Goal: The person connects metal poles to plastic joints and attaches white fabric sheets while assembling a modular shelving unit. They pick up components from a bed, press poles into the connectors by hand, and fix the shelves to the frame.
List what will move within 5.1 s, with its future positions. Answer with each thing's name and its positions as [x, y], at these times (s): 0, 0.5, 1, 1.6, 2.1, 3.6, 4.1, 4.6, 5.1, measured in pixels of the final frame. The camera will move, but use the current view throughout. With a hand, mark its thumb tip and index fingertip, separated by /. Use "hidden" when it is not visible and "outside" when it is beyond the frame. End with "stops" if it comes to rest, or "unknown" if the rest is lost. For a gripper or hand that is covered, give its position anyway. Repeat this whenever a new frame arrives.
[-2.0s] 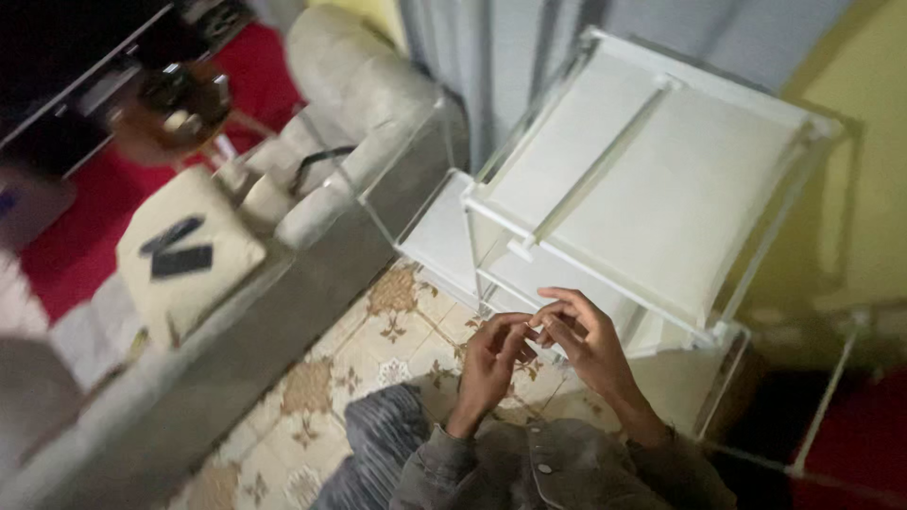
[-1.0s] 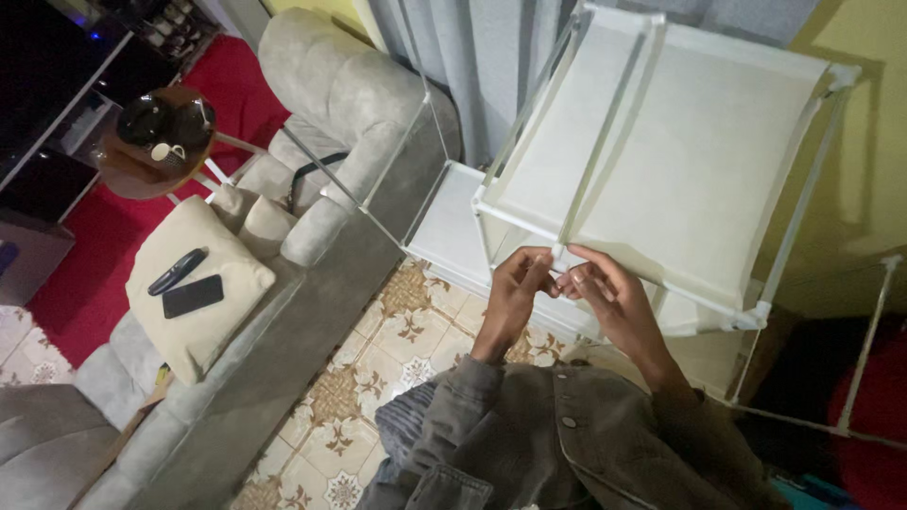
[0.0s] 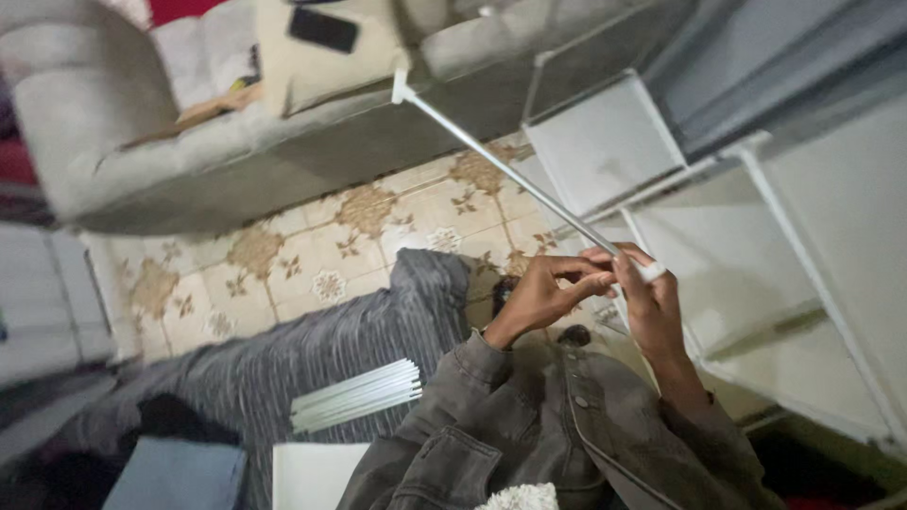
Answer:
metal pole with white T-connectors: [522, 180] [431, 292] [425, 435] outside outside outside outside outside outside
left hand: [603, 284]/[610, 278] [508, 321]/[516, 290] [505, 424]/[524, 409] outside outside outside outside outside outside
right hand: [621, 258]/[596, 258] [583, 317]/[564, 342] [586, 389]/[566, 420] outside outside outside outside outside outside

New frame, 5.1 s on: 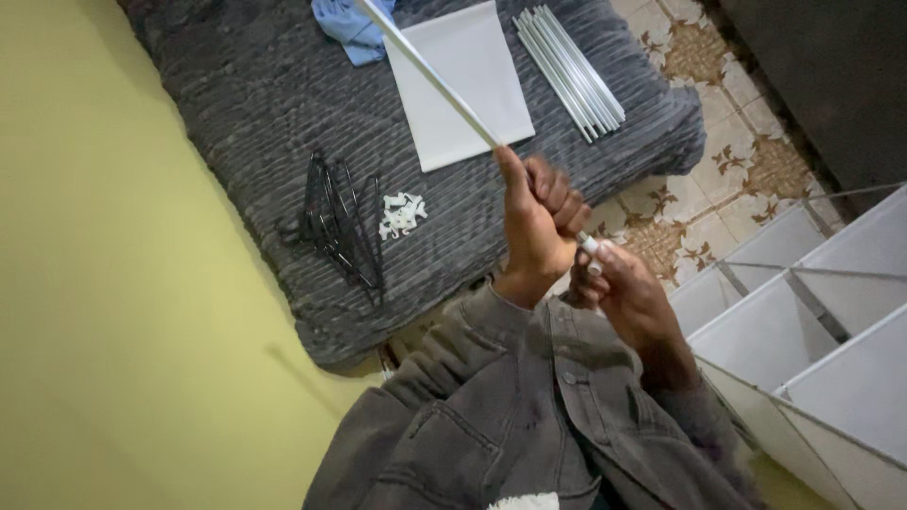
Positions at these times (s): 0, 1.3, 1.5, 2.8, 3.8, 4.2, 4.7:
metal pole with white T-connectors: [456, 102] [457, 133] [482, 112] [475, 133] [474, 129] [468, 113] [485, 112]
left hand: [495, 156]/[533, 195] [513, 148]/[531, 187] [516, 156]/[556, 184] [489, 157]/[526, 202] [495, 163]/[528, 204] [493, 156]/[532, 203] [500, 146]/[539, 195]
right hand: [607, 246]/[582, 264] [616, 242]/[587, 246] [622, 246]/[592, 257] [629, 244]/[580, 284] [575, 271]/[592, 255] [629, 235]/[602, 292] [615, 260]/[596, 283]

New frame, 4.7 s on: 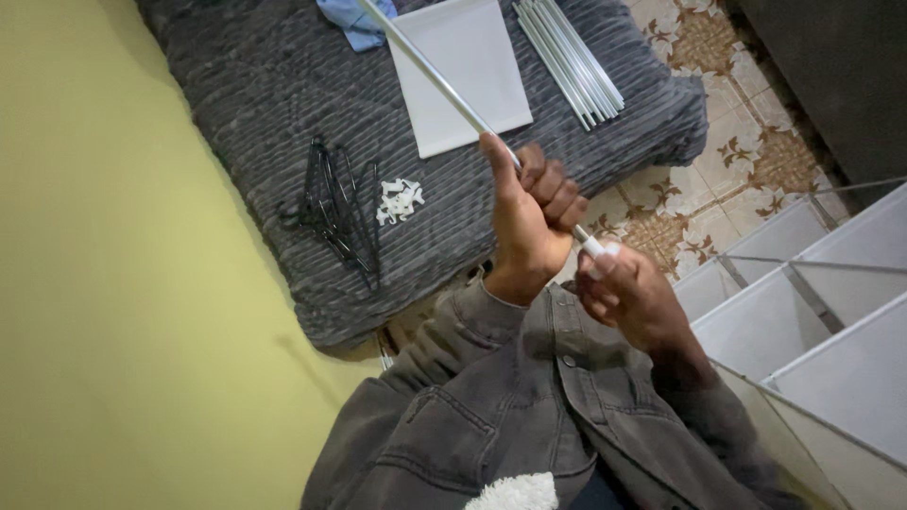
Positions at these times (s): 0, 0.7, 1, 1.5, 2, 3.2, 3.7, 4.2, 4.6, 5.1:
metal pole with white T-connectors: [463, 109] [447, 114] [463, 130] [456, 110] [439, 180] [416, 191] [394, 171] [419, 168] [414, 180] [430, 175]
left hand: [479, 143]/[522, 189] [465, 149]/[511, 196] [476, 157]/[520, 200] [473, 151]/[519, 195] [478, 154]/[502, 201] [465, 165]/[481, 207] [486, 160]/[494, 211] [489, 158]/[493, 205] [489, 170]/[500, 217] [491, 159]/[500, 209]
right hand: [602, 250]/[586, 274] [620, 219]/[593, 271] [620, 238]/[606, 258] [570, 260]/[571, 256] [588, 222]/[590, 200] [571, 231]/[562, 213] [592, 235]/[581, 251] [569, 246]/[572, 230] [609, 234]/[584, 261] [578, 247]/[584, 228]

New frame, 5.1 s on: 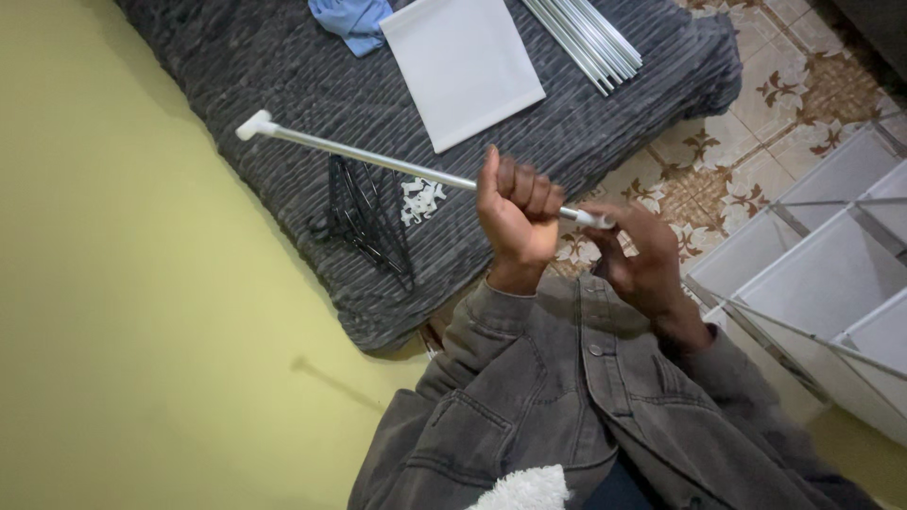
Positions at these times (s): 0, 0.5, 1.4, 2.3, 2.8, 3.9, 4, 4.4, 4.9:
right hand: [584, 228]/[588, 209] [622, 215]/[574, 239] [641, 208]/[593, 206] [589, 239]/[586, 216] [624, 217]/[570, 229] [614, 216]/[581, 232] [613, 221]/[581, 224] [585, 230]/[593, 224] [618, 215]/[570, 244]

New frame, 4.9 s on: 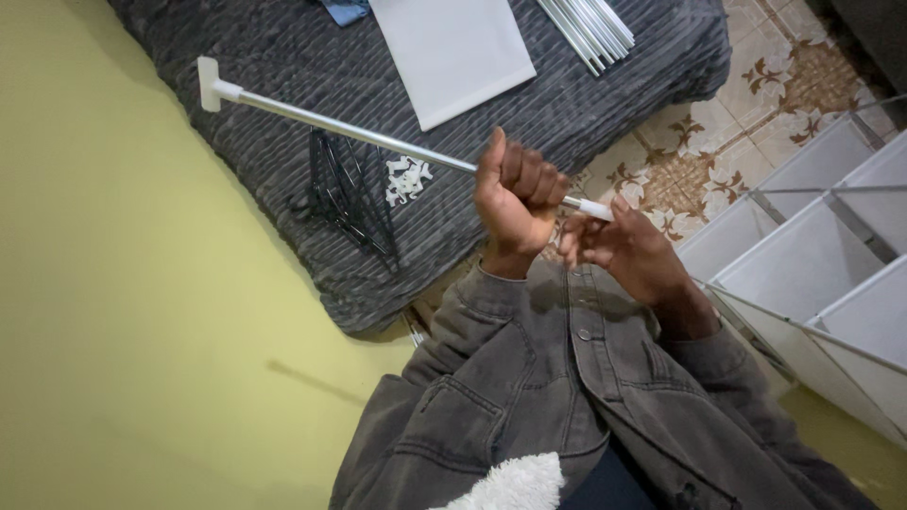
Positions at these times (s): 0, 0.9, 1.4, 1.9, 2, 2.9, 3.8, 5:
metal pole with white T-connectors: [405, 147] [415, 154] [417, 152] [424, 146] [413, 148] [447, 139] [426, 144] [419, 157]
right hand: [621, 199]/[570, 228] [609, 211]/[565, 194] [591, 225]/[567, 230] [591, 200]/[563, 194] [610, 187]/[564, 197] [584, 228]/[582, 216] [608, 216]/[588, 232] [590, 222]/[590, 197]

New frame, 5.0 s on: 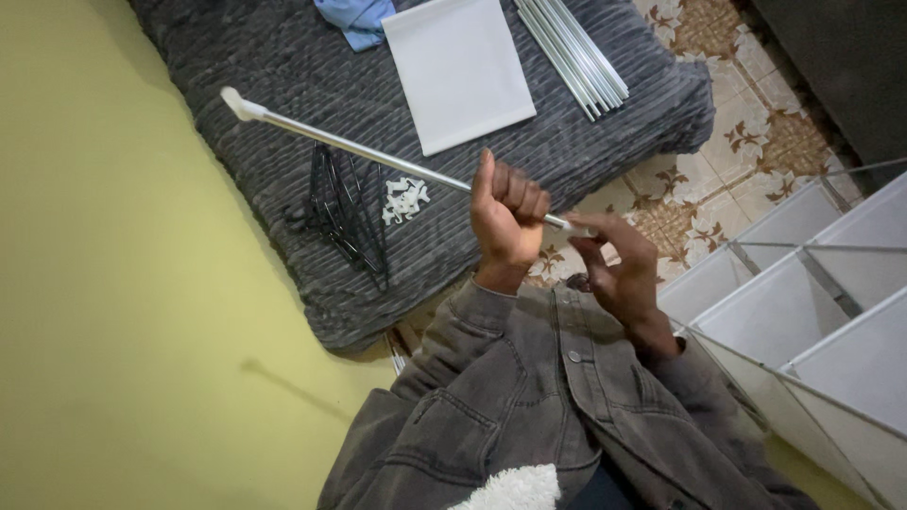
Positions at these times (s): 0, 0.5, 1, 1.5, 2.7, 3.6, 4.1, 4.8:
metal pole with white T-connectors: [411, 167] [402, 167] [417, 163] [424, 172] [415, 178] [419, 184] [409, 172] [413, 171]
right hand: [569, 241]/[570, 217] [606, 217]/[568, 219] [586, 232]/[564, 220] [586, 235]/[573, 211] [610, 217]/[567, 232] [578, 240]/[576, 209] [584, 241]/[564, 233] [606, 220]/[557, 232]

